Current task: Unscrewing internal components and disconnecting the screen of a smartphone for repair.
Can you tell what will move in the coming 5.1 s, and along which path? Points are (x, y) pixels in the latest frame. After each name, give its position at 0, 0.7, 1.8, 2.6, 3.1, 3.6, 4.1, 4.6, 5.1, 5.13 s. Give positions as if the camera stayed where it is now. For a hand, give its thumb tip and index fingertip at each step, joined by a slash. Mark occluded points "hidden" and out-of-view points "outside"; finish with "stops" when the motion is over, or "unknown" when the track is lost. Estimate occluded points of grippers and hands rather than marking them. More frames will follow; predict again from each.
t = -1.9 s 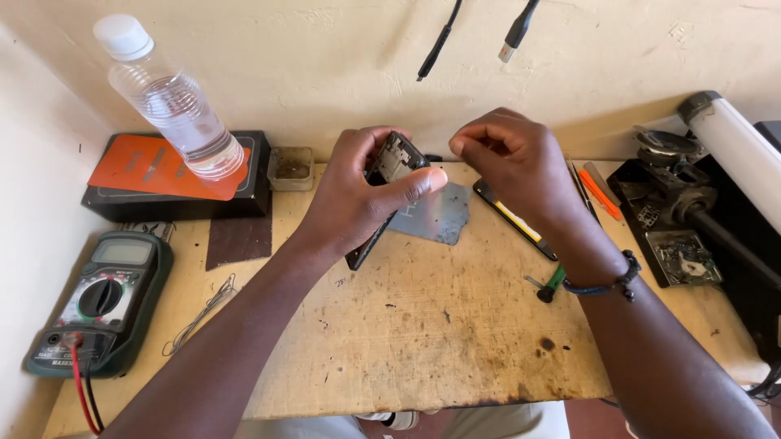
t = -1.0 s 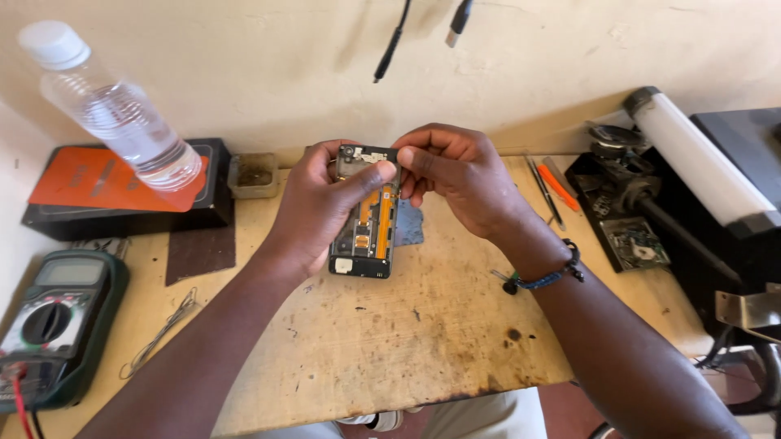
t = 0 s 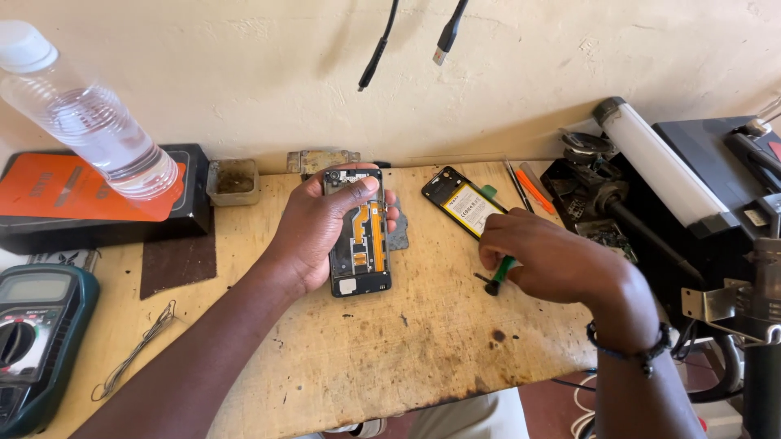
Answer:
opened smartphone with orange flex cables: (358, 234) (383, 242) (355, 245) (356, 249) stops
green screwdriver: (503, 268) (476, 207) (395, 97) (362, 120) (403, 132) (393, 129) (399, 132) (409, 138) (406, 126) (409, 125)
left hand: (382, 179)/(381, 166) (404, 193)/(404, 172) (365, 202)/(364, 179) (370, 209)/(372, 186) (369, 214)/(375, 195) (372, 213)/(376, 194) (381, 212)/(380, 196) (380, 213)/(382, 196) (376, 209)/(378, 191) (375, 210)/(379, 190)
right hand: (506, 271)/(487, 270) (440, 214)/(448, 203) (415, 129)/(409, 105) (425, 160)/(406, 145) (439, 162)/(396, 152) (401, 151)/(398, 155) (389, 149)/(414, 161) (390, 185)/(416, 146) (422, 158)/(418, 154) (426, 155)/(422, 152)

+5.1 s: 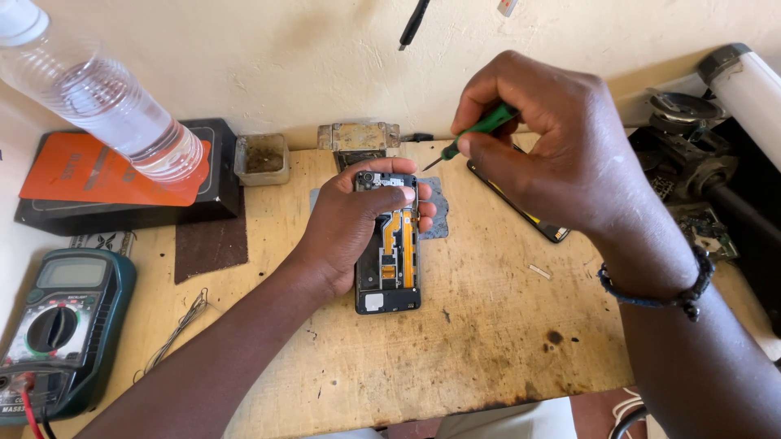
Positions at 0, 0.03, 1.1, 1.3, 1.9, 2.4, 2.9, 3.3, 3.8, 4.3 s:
opened smartphone with orange flex cables: (388, 244) (387, 244) (461, 211) (441, 217) (417, 237) stops
green screwdriver: (475, 132) (479, 129) (545, 106) (545, 99) (487, 139) (480, 142) (480, 138) (481, 144) (484, 141) (491, 128)
left hand: (411, 194)/(414, 171) (411, 195)/(415, 170) (490, 165)/(497, 146) (470, 168)/(476, 142) (440, 193)/(451, 161) (436, 193)/(449, 160) (437, 195)/(447, 162) (438, 192)/(451, 164) stops
right hand: (469, 135)/(465, 130) (475, 131)/(470, 128) (550, 108)/(539, 105) (544, 103)/(534, 100) (481, 137)/(480, 146) (457, 137)/(464, 148) (442, 174)/(435, 111) (464, 115)/(473, 109) (520, 145)/(469, 139) (449, 135)/(478, 100)

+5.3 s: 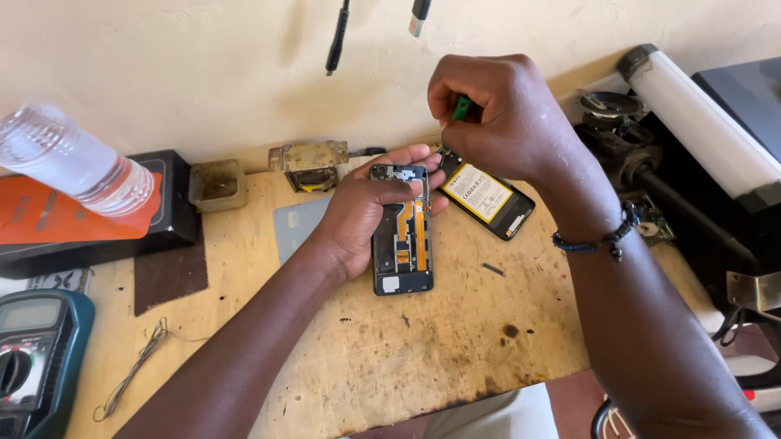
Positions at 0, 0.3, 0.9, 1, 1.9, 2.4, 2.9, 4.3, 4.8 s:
green screwdriver: (459, 112) (465, 110) (451, 119) (448, 120) (434, 128) (434, 129) (440, 124) stops
left hand: (422, 190)/(429, 155) (423, 190)/(431, 151) (423, 191)/(435, 155) (421, 188)/(436, 156) (415, 189)/(433, 158) (419, 186)/(432, 158) (399, 178)/(420, 159) (356, 128)/(427, 162) (356, 129)/(428, 162)
right hand: (465, 127)/(447, 123) (469, 127)/(454, 120) (448, 122)/(439, 124) (445, 121)/(433, 126) (408, 103)/(425, 110) (421, 101)/(420, 110) (433, 111)/(422, 96) (438, 123)/(418, 105) (437, 126)/(414, 109)

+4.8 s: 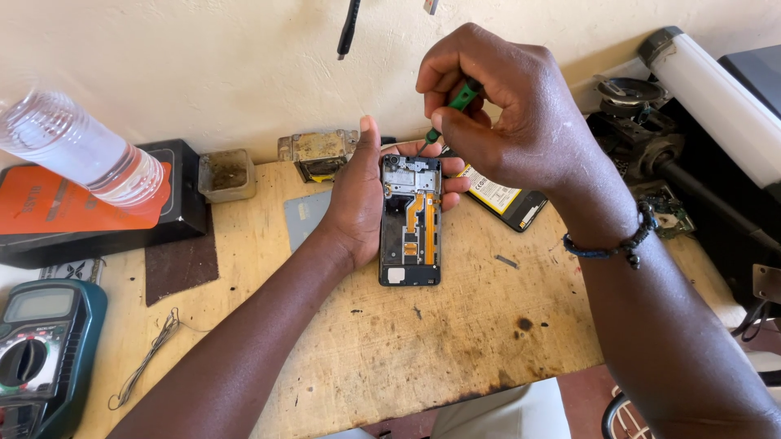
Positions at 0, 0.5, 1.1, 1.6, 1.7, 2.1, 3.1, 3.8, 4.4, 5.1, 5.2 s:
green screwdriver: (453, 109) (452, 109) (451, 110) (449, 105) (450, 104) (449, 104) (471, 99) (444, 109) (435, 120) (431, 118) (435, 125)
left hand: (366, 118)/(439, 152) (364, 117)/(438, 152) (363, 117)/(437, 152) (364, 116)/(435, 152) (367, 117)/(435, 155) (375, 117)/(436, 152) (435, 175)/(444, 145) stops
right hand: (451, 113)/(427, 95) (449, 112)/(428, 96) (450, 114)/(427, 98) (462, 115)/(431, 84) (418, 140)/(438, 82) (427, 113)/(439, 79) (476, 119)/(463, 99) (448, 118)/(435, 110) (397, 100)/(426, 105) (398, 132)/(406, 103) (397, 96)/(431, 108)

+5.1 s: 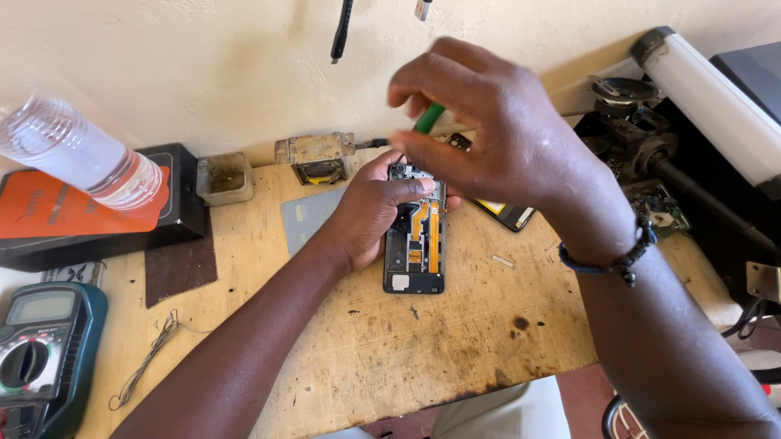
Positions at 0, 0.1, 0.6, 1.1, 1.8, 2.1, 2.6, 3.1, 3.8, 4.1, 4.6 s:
green screwdriver: (425, 122) (429, 129) (422, 121) (428, 119) (439, 107) (469, 98) (470, 105) (480, 89) stops
right hand: (391, 136)/(399, 107) (390, 100)/(424, 111) (445, 132)/(406, 120) (406, 114)/(407, 103) (430, 113)/(428, 111) (479, 109)/(464, 109) (473, 116)/(461, 116) (475, 102)/(460, 89) stops

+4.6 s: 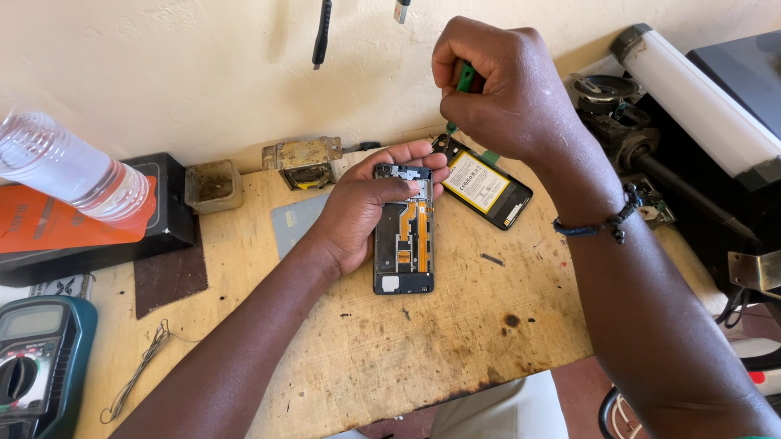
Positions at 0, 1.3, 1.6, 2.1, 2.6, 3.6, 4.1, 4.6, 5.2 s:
opened smartphone with orange flex cables: (403, 230) (340, 204) (349, 225) (347, 225) (348, 225) (348, 229) (357, 235) (356, 239) (305, 201)
green screwdriver: (460, 94) (384, 247) stops
small flat black phone component: hidden hidden (373, 148) (385, 163) (388, 169) (362, 168) hidden hidden (376, 103)
left hand: (418, 189)/(432, 150) (350, 155)/(358, 123) (356, 177)/(363, 139) (313, 148)/(357, 132) (306, 144)/(356, 138) (310, 140)/(348, 148) (321, 148)/(344, 173) (327, 145)/(347, 176) (251, 109)/(315, 108)
right hand: (463, 104)/(449, 92) (393, 181)/(395, 185) (382, 135)/(368, 131) (353, 163)/(345, 158) (350, 162)/(343, 166) (347, 163)/(339, 163) (332, 170)/(338, 172) (336, 166)/(343, 173) (391, 102)/(389, 121)

